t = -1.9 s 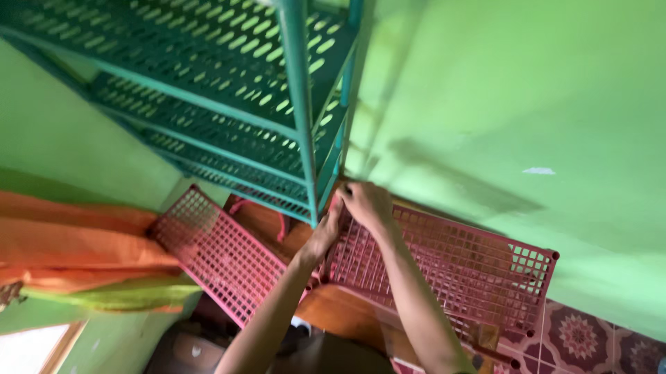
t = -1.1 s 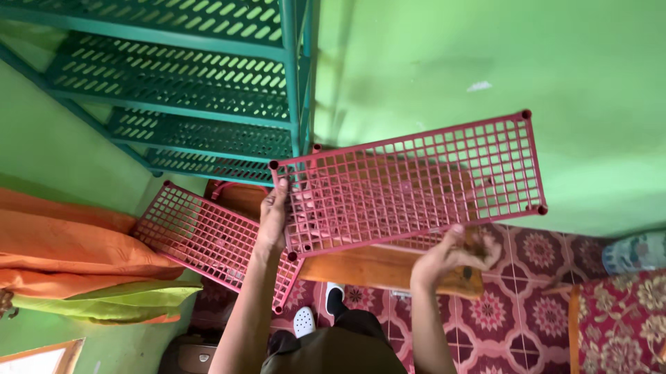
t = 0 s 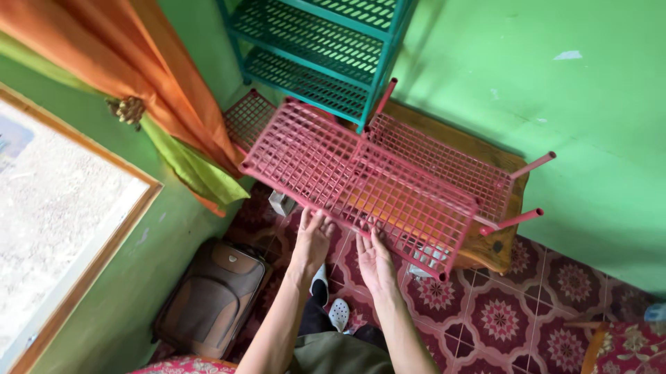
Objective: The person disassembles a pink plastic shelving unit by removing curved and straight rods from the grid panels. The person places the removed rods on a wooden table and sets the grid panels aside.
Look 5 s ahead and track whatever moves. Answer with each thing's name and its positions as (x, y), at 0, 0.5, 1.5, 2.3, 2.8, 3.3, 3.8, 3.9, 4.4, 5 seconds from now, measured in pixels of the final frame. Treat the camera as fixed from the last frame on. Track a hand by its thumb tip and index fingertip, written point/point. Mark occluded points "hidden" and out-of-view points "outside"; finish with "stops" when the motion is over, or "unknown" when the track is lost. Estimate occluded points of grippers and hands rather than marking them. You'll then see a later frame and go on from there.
pink grid panel: (359, 187) (295, 158) (291, 146) (282, 144) (288, 148) (290, 134) stops
straight pink rod: (360, 145) (360, 145) (360, 145) (360, 145) (360, 145) (360, 145) (368, 139) (368, 141) (375, 106) (366, 130)
left hand: (318, 210)/(317, 201) (265, 184)/(267, 178) (288, 188)/(287, 186) (290, 185)/(288, 178) (308, 195)/(292, 194) (331, 155)/(320, 144) (372, 128)/(369, 115) (374, 129)/(370, 123) (389, 93)/(378, 95) (374, 111)/(368, 113)
right hand: (376, 234)/(376, 227) (335, 234)/(317, 244) (336, 149)/(345, 163) (336, 168)/(333, 148) (344, 172)/(338, 153) (362, 154)/(362, 143) (366, 146)/(368, 133) (366, 145)/(368, 133) (368, 142)/(368, 129) (386, 139)/(377, 141)

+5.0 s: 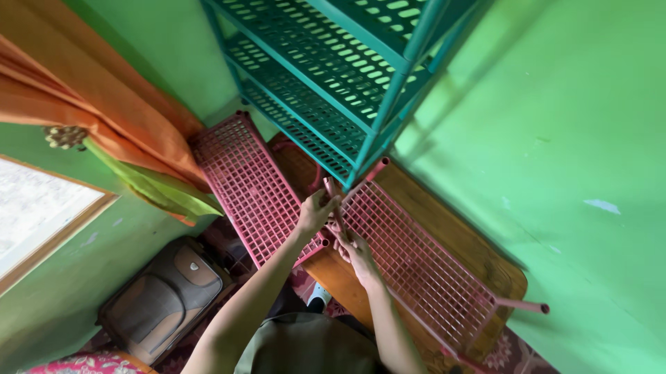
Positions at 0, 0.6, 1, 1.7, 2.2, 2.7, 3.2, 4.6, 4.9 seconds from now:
straight pink rod: (334, 205) (338, 244) (322, 275) (328, 288) (350, 259) (347, 252) hidden hidden hidden
straight pink rod: (473, 365) (473, 365) (473, 365) (473, 365) (473, 365) (473, 365) (473, 365) outside (491, 373)
left hand: (338, 199)/(333, 196) (320, 233)/(322, 232) (319, 250)/(321, 254) (317, 301)/(328, 285) (327, 288)/(343, 274) (338, 273)/(344, 249) (342, 269)/(333, 269) outside (502, 371)/outside
right hand: (341, 236)/(332, 233) (357, 258)/(357, 252) (322, 302)/(327, 296) (316, 312)/(320, 313) (340, 276)/(346, 272) (352, 258)/(349, 250) (347, 272)/(343, 273) (468, 360)/(472, 353) (457, 361)/(471, 354)

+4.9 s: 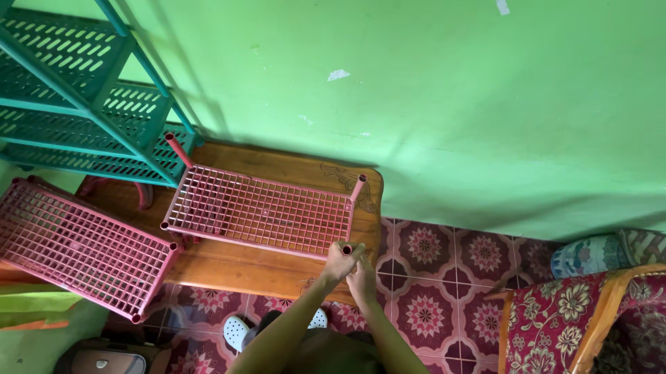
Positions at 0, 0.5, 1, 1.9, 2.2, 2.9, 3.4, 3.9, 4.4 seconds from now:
straight pink rod: (347, 251) (342, 230) (273, 240) (227, 272) (220, 262) (219, 243) (214, 239) hidden hidden
left hand: (363, 245)/(361, 258) (358, 215)/(346, 234) (257, 217)/(263, 228) (224, 294)/(225, 282) (219, 283)/(222, 276) (219, 261)/(220, 244) (216, 255)/(215, 243) (239, 253)/(233, 260) (316, 228)/(314, 225)
right hand: (345, 264)/(351, 250) (340, 266)/(349, 250) (291, 258)/(281, 263) (218, 284)/(223, 286) (212, 271)/(216, 264) (215, 245)/(220, 240) (209, 242)/(207, 239) (250, 252)/(252, 260) (340, 224)/(341, 235)

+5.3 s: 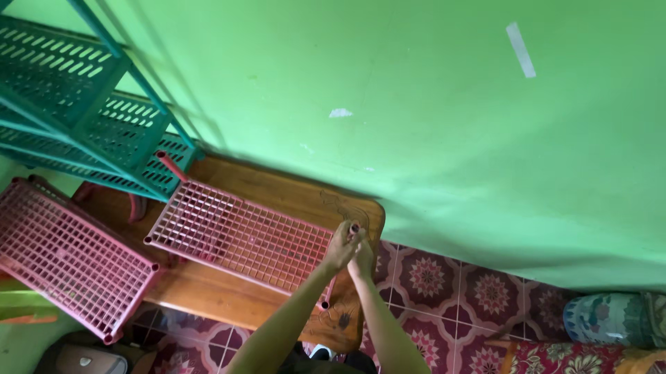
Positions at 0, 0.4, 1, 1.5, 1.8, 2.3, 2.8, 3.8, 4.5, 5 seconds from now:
straight pink rod: (354, 231) (373, 219) (310, 256) (265, 263) (225, 289) (208, 301) (218, 280) hidden hidden hidden
left hand: (361, 229)/(357, 228) (386, 215)/(379, 226) (304, 239)/(304, 235) (259, 292)/(269, 287) (226, 328)/(223, 312) (205, 336)/(202, 323) (212, 291)/(212, 288) (201, 265)/(198, 265) (151, 210)/(150, 209) (175, 146)/(172, 144)
right hand: (355, 228)/(347, 230) (355, 229)/(366, 216) (322, 273)/(318, 270) (261, 294)/(264, 285) (221, 316)/(227, 306) (209, 324)/(210, 319) (232, 300)/(231, 298) (223, 272)/(222, 272) (191, 212)/(192, 209) (178, 185)/(182, 165)

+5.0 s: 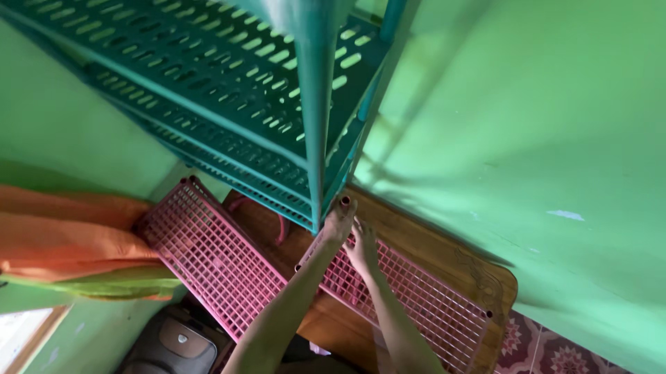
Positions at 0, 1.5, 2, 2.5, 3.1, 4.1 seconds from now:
straight pink rod: (344, 207) (368, 262) (367, 310) (370, 367) (359, 372) hidden
left hand: (355, 202)/(346, 196) (384, 247)/(378, 253) (380, 353)/(382, 347) outside outside (366, 338)/(361, 335)
right hand: (342, 238)/(352, 219) (371, 300)/(370, 289) (379, 364)/(385, 358) outside outside (400, 347)/(399, 335)

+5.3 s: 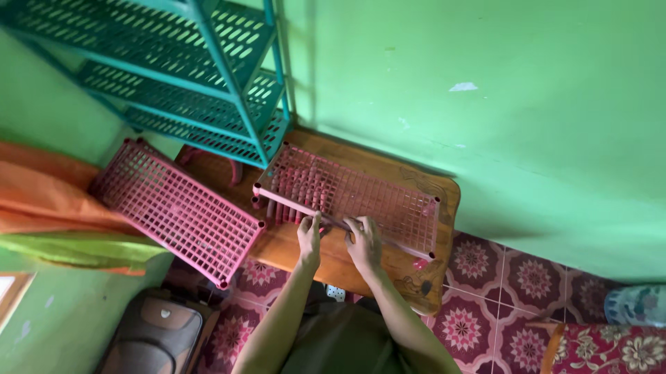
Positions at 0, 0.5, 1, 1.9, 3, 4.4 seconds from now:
pink grid panel: (347, 203) (351, 182) (365, 161) (370, 146) (382, 130) (388, 133)
short pink tube foot: (420, 264) (439, 232) (456, 190) (464, 164) (470, 156) (477, 162)
left hand: (317, 213)/(320, 218) (327, 181)/(329, 183) (342, 145)/(345, 149) (355, 121)/(355, 128) (421, 149)/(420, 151) (462, 135)/(463, 142)
right hand: (348, 234)/(347, 219) (357, 206)/(359, 188) (366, 197)/(371, 182) (407, 136)/(402, 142) (452, 171)/(442, 169) (486, 153)/(478, 156)

